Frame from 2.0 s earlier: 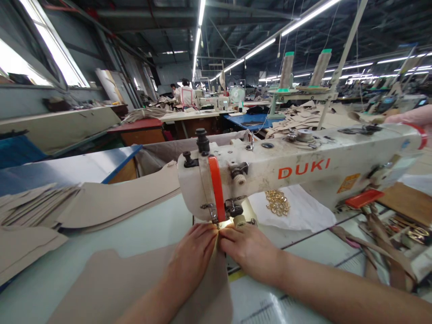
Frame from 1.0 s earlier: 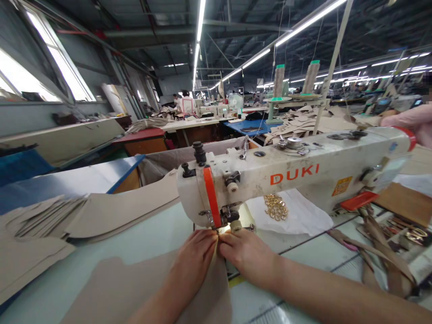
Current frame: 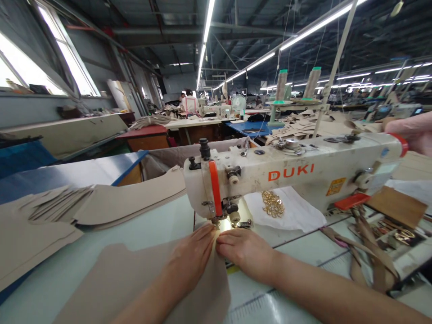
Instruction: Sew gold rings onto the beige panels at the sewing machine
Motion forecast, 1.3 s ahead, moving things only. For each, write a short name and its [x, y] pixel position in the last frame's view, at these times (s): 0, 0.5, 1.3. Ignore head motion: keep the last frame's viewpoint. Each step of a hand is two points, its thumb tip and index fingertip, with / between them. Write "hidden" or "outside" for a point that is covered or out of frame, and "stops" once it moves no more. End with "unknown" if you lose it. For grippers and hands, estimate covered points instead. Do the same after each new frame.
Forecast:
beige fabric panel: [149, 286] [153, 275] [149, 279]

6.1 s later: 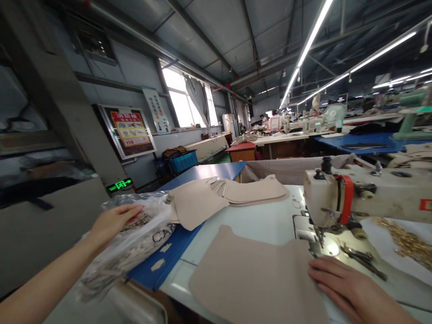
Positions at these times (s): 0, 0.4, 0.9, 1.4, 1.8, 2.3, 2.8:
beige fabric panel: [257, 279] [272, 265] [285, 247] [292, 244] [293, 246] [296, 248] [254, 242]
small gold ring: hidden hidden hidden hidden hidden [411, 232] [317, 242]
short beige fabric tab: hidden [273, 233] [283, 227] [293, 222] [296, 226] [302, 232] [309, 239]
left hand: [154, 206]/[150, 208] [270, 231]/[267, 234] unknown
right hand: [321, 286]/[306, 275] [320, 276]/[307, 263] [315, 276]/[311, 263] [417, 238]/[411, 240] [404, 233]/[402, 239] [401, 232]/[401, 238] [323, 243]/[318, 244]

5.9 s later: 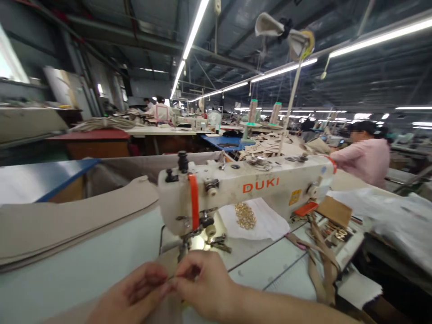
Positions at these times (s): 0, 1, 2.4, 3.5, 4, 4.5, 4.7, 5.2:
beige fabric panel: [152, 310] [152, 310] outside outside outside outside outside outside
small gold ring: hidden [171, 286] [175, 283] [181, 278] [181, 277] [181, 277] [181, 277] hidden
short beige fabric tab: [171, 282] [164, 291] [171, 284] [175, 282] [175, 281] [176, 281] [176, 281] hidden
left hand: [173, 282]/[164, 282] [165, 292]/[170, 299] [166, 289]/[171, 294] [170, 286]/[175, 294] stops
right hand: [169, 288]/[175, 289] [177, 291]/[168, 296] unknown

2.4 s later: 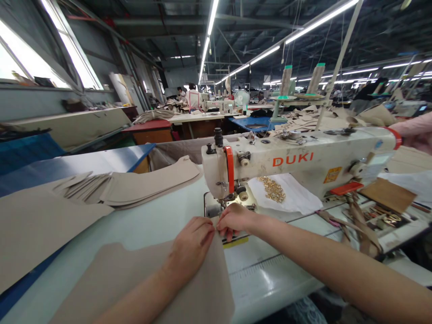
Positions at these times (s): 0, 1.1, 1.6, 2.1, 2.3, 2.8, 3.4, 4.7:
beige fabric panel: [149, 283] [153, 281] [152, 281] [152, 280] [153, 279] [152, 279] [151, 269] [151, 272]

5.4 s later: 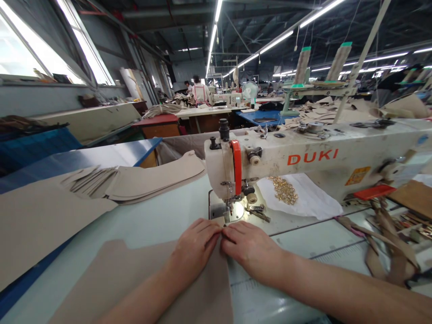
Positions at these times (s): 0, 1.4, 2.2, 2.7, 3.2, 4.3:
beige fabric panel: [149, 283] [176, 248] [172, 252] [170, 256] [171, 253] [178, 243]
left hand: [218, 233]/[224, 235] [229, 214]/[233, 216] [228, 214]/[232, 215] [226, 217]/[231, 214] [227, 219]/[233, 216] [228, 216]/[231, 210]
right hand: [224, 254]/[225, 250] [236, 228]/[235, 227] [236, 229]/[234, 225] [235, 238]/[235, 236] [235, 238]/[235, 235] [234, 232]/[235, 231]

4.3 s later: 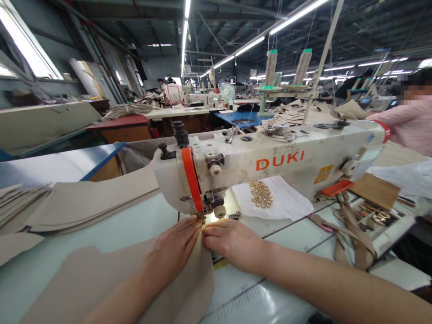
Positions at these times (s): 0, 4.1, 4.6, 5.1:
right hand: [206, 252]/[208, 249] outside outside outside

